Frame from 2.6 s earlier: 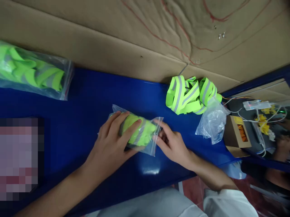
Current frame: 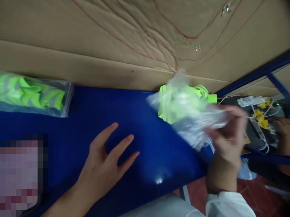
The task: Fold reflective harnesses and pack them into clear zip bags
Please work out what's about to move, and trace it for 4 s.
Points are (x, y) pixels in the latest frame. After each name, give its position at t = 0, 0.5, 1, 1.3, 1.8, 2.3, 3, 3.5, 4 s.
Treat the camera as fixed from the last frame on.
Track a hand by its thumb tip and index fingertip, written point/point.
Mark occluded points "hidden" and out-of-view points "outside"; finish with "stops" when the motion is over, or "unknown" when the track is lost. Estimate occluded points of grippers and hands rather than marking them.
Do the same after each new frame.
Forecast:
clear zip bag: (190, 116) (214, 136) stops
clear zip bag: (34, 95) (34, 95) (34, 95) (15, 95) (129, 130) (135, 127) (130, 134) (130, 141) (133, 142)
neon green reflective harness: (31, 94) (31, 94) (31, 94) (11, 93) (129, 129) (134, 126) (130, 130) (129, 141) (131, 141)
right hand: (208, 129)/(224, 110) (235, 146)/(244, 134) (214, 139)/(219, 126) (217, 150)/(219, 136) (143, 140)/(148, 145) (144, 152)/(142, 153) (150, 148)/(155, 158) (142, 151)/(143, 149) (142, 156)/(154, 141)

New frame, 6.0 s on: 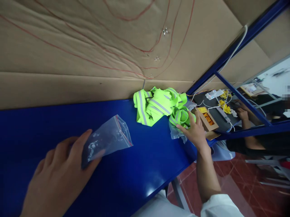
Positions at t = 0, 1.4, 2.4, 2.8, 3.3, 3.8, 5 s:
clear zip bag: (108, 139) (143, 152) (199, 96) (185, 125) stops
neon green reflective harness: (181, 117) (149, 95) (149, 95) (149, 95) (149, 95) (149, 95) (124, 119)
left hand: (99, 149)/(89, 131) (128, 182)/(131, 157) (125, 176)/(133, 159) (127, 180)/(135, 162) (125, 177)/(133, 163) (125, 178)/(131, 167) unknown
right hand: (177, 124)/(189, 111) (158, 163)/(149, 160) (206, 95)/(204, 94) (199, 124)/(201, 107) (174, 132)/(176, 121) (188, 120)/(191, 108) (122, 148)/(118, 147)

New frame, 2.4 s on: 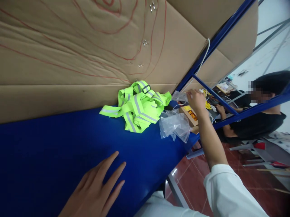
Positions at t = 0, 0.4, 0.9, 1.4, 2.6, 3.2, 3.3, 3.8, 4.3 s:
clear zip bag: (182, 96) (172, 124) stops
neon green reflective harness: (135, 100) (135, 100) (135, 100) (135, 100) (112, 125) (107, 174) (111, 175) (116, 173) (105, 162)
left hand: (119, 182)/(125, 164) (122, 185)/(128, 166) (119, 183)/(127, 168) (119, 183)/(125, 172) unknown
right hand: (188, 95)/(186, 94) (183, 121)/(184, 106) (164, 131)/(165, 121) (173, 118)/(175, 107) (114, 151)/(109, 151) (118, 170)/(115, 132) (121, 173)/(115, 132) (124, 152)/(129, 143) (124, 154)/(132, 152)

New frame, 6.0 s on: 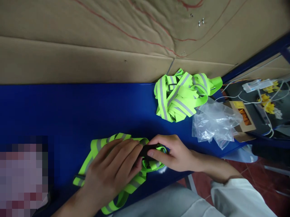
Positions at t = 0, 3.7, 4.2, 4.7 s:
neon green reflective harness: (121, 168) hidden (143, 134) (147, 125)

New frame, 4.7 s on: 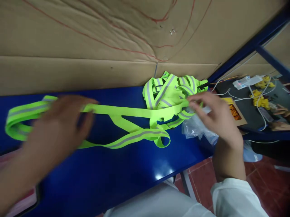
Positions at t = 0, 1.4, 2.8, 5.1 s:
neon green reflective harness: (131, 124) (134, 129) (134, 138) (137, 125)
right hand: (192, 106)/(188, 101) (162, 129)/(161, 133) (156, 138)/(153, 135) (278, 85)/(256, 77)

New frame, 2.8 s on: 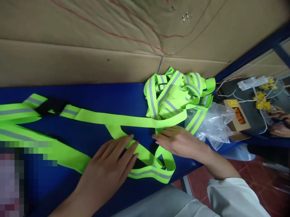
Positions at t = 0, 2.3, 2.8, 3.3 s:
neon green reflective harness: (134, 142) (137, 126) (137, 129) (137, 134)
right hand: (158, 142)/(154, 138) outside/(275, 81) unknown

